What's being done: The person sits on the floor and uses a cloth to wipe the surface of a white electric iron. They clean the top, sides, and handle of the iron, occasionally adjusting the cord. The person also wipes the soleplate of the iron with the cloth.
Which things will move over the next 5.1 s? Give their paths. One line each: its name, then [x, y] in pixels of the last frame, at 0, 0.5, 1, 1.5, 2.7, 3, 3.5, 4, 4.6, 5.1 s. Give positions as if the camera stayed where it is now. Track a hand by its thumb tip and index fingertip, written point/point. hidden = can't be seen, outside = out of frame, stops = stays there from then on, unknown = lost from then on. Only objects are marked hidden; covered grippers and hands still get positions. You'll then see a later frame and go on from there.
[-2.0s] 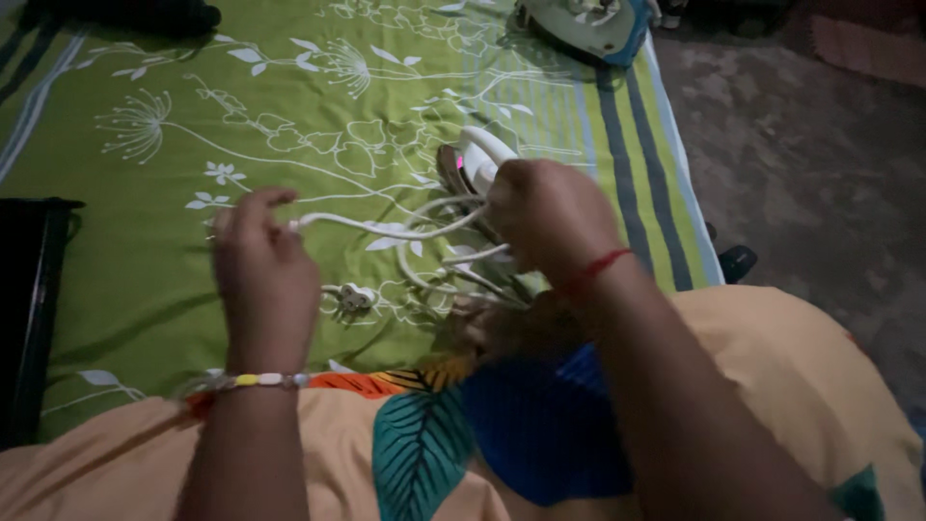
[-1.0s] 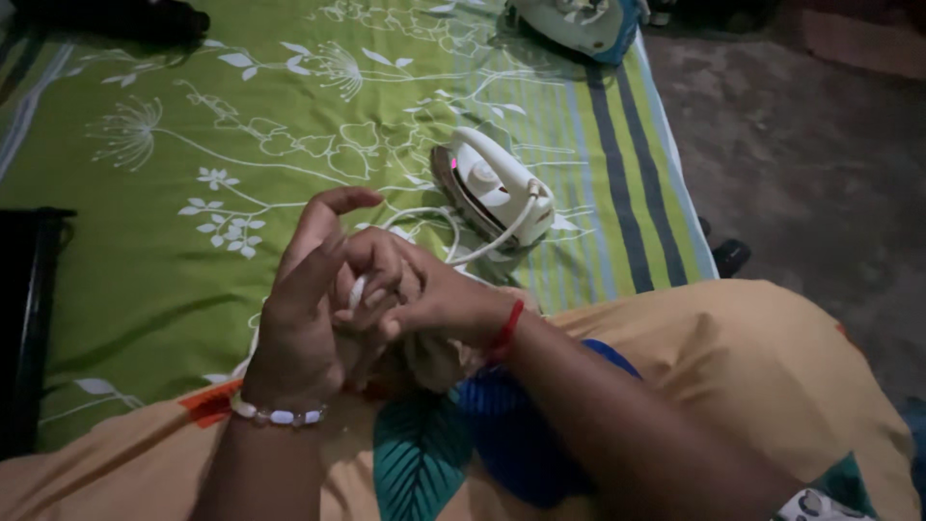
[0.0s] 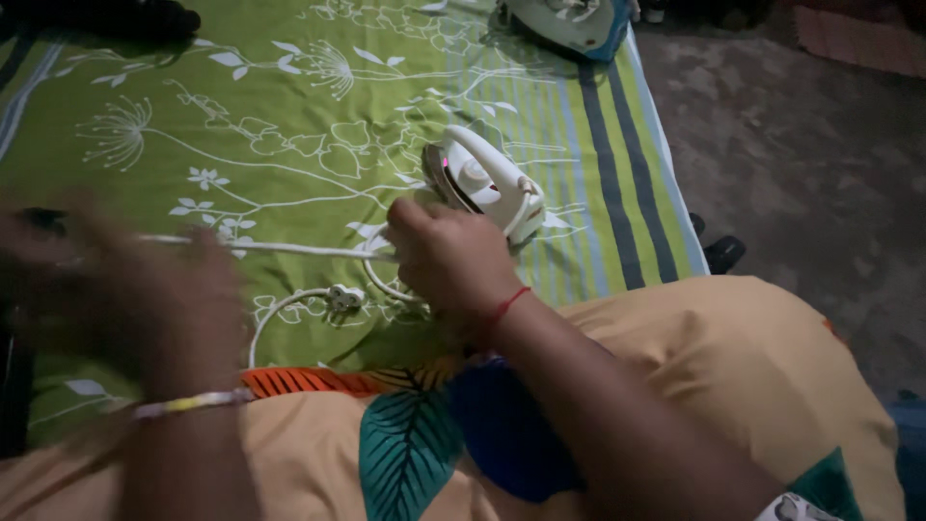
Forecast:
white electric iron: [486, 184] [486, 184] [486, 184] [486, 184] [486, 184] [486, 184] [486, 184] [526, 174] [498, 185] [491, 193]
light brown cloth: [456, 330] [454, 336] [458, 326] [448, 331] [493, 308] [491, 298] [497, 324] [508, 315] [502, 326] [500, 334]
left hand: [169, 212]/[148, 203] [201, 218]/[194, 212] [373, 245]/[340, 214] [346, 232]/[313, 218] [251, 219]/[205, 195] [75, 266]/outside [452, 280]/[429, 254] [334, 154]/[336, 214] [368, 221]/[346, 173] [433, 273]/[426, 270]
right hand: [394, 243]/[404, 227] [403, 225]/[407, 214] [404, 235]/[405, 219] [418, 239]/[422, 220] [485, 233]/[487, 194] [495, 217]/[496, 184] [453, 237]/[455, 203] [491, 198]/[500, 178] [480, 226]/[478, 207] [444, 245]/[447, 225]

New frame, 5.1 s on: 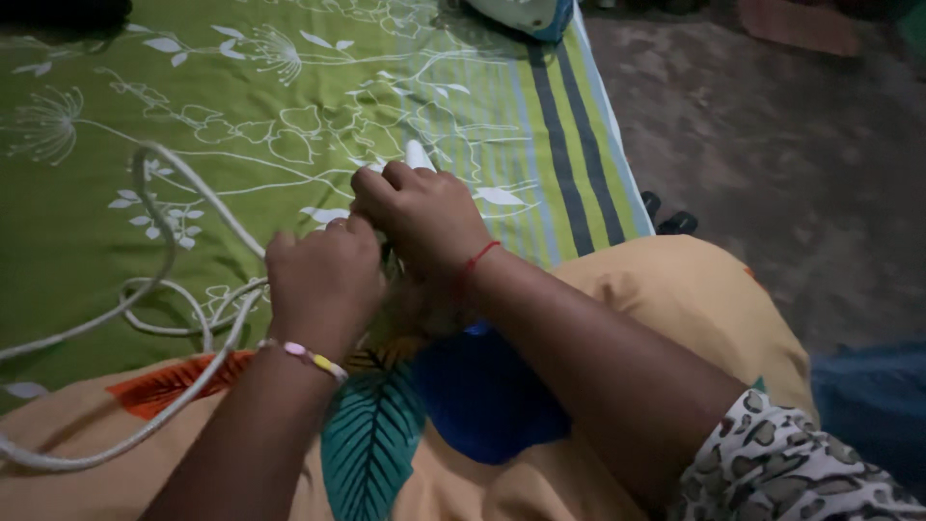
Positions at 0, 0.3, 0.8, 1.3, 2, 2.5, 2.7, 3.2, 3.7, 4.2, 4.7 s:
white electric iron: [415, 162] [403, 162] [347, 239] [358, 225] [360, 223] [347, 218] [349, 213] [329, 189] [132, 213] [355, 158] [353, 212]
light brown cloth: [431, 301] [411, 310] [402, 323] [418, 317] [416, 277] [399, 303] [393, 307] [407, 308] [404, 303] [406, 256] [406, 256]
left hand: [364, 247]/[357, 244] [342, 205]/[352, 225] [297, 189]/[292, 190] [372, 314]/[330, 263] [393, 286]/[339, 232] [376, 261]/[344, 238] [373, 264]/[341, 234] [340, 241]/[307, 209] [191, 237]/[123, 230] [347, 227]/[326, 191] [276, 186]/[253, 145]
right hand: [369, 216]/[369, 196] [376, 208]/[377, 185] [346, 255]/[375, 229] [362, 233]/[388, 224] [423, 148]/[447, 135] [379, 252]/[371, 201] [378, 271]/[376, 235] [378, 288]/[384, 276] [365, 282]/[371, 269] [325, 188]/[355, 166] [360, 212]/[352, 180]

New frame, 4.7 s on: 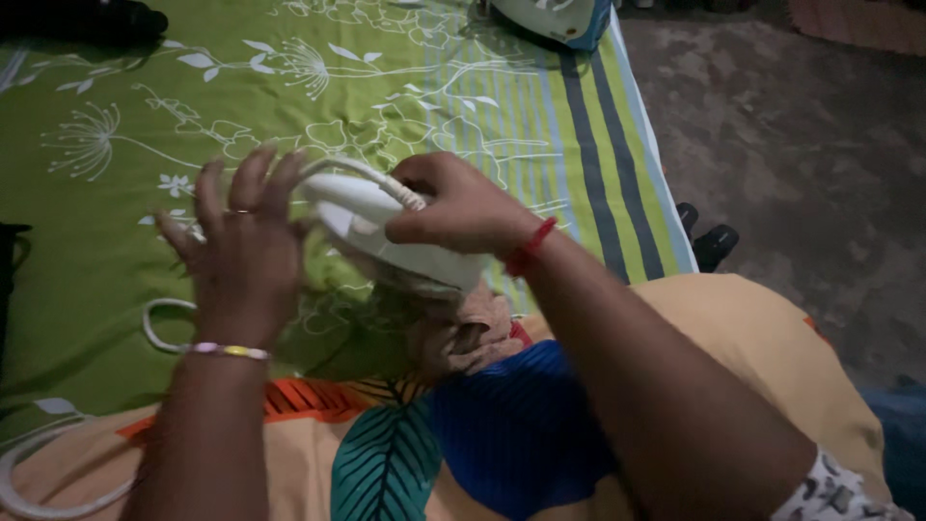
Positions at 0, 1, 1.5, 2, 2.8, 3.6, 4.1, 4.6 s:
white electric iron: [391, 239] [408, 144] [376, 264] [353, 318] [395, 151] [380, 194] [397, 346] [341, 140]
left hand: [313, 210]/[292, 169] [359, 275]/[351, 264] [320, 260]/[291, 232] [274, 250]/[306, 249] [402, 279]/[398, 252] [376, 253]/[370, 239] [334, 299]/[338, 234] [382, 274]/[383, 249]
right hand: [398, 240]/[390, 202] [425, 158]/[435, 120] [392, 269]/[364, 230] [398, 282]/[362, 255] [420, 120]/[423, 108] [392, 229]/[402, 195] [436, 293]/[389, 266] [490, 98]/[441, 87]

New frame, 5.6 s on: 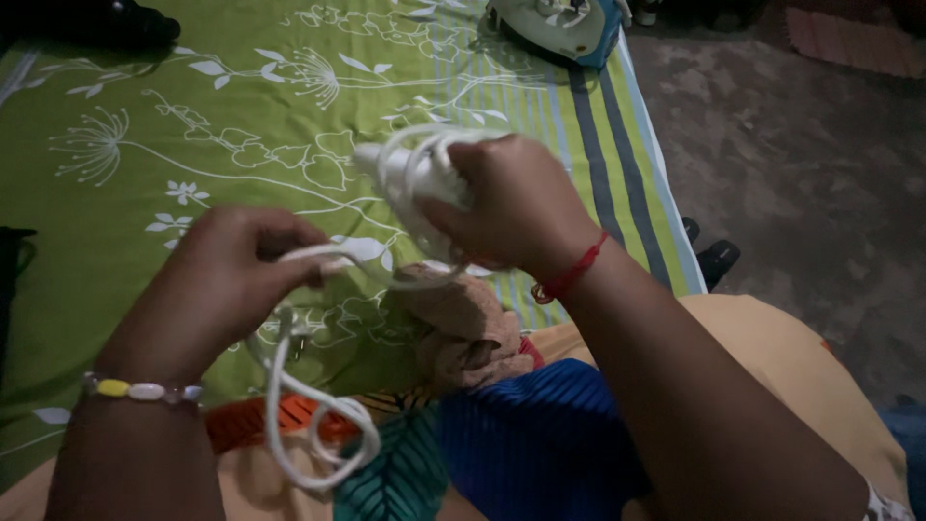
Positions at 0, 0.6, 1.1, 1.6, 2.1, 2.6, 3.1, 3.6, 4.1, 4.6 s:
white electric iron: [417, 188] [431, 342] [334, 211] [472, 95] [452, 171] [399, 309] [402, 323] [396, 331] [374, 251] [379, 192]
left hand: [330, 262]/[328, 258] [316, 273]/[321, 263] [352, 262]/[349, 253] [385, 267]/[392, 254] [260, 193]/[280, 198] [313, 177]/[326, 164] [327, 237]/[336, 248] [326, 243]/[350, 253] [308, 214]/[346, 213] [306, 199]/[362, 163]
right hand: [419, 209]/[445, 194] [477, 289]/[429, 262] [495, 150]/[439, 141] [545, 59]/[530, 64] [458, 134]/[473, 129] [397, 301]/[392, 272] [433, 303]/[396, 258] [446, 296]/[404, 247] [480, 201]/[454, 180] [409, 173]/[418, 151]

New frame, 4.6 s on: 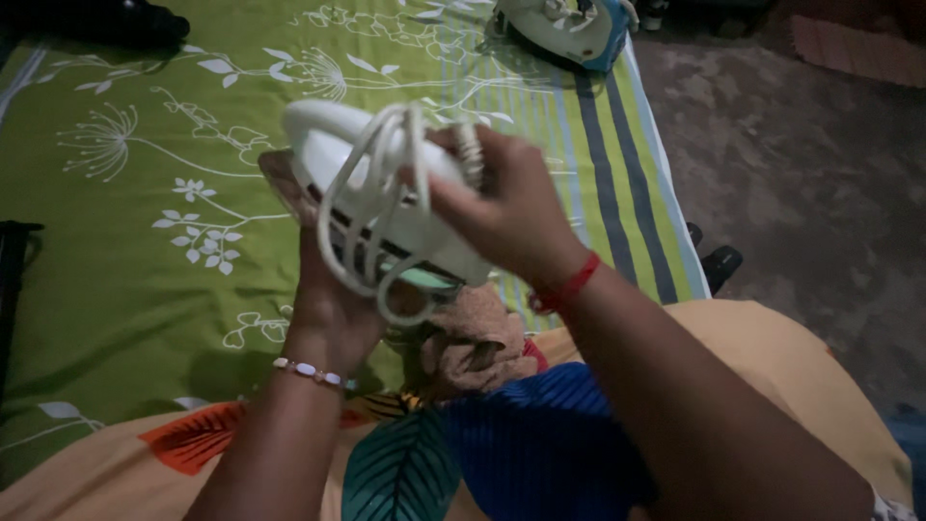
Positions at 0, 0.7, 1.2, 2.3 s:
white electric iron: [383, 200] [231, 194] outside outside
left hand: [312, 206]/[367, 171] [176, 174]/[252, 146] outside outside
right hand: [413, 181]/[422, 159] [292, 253]/[333, 91] outside outside

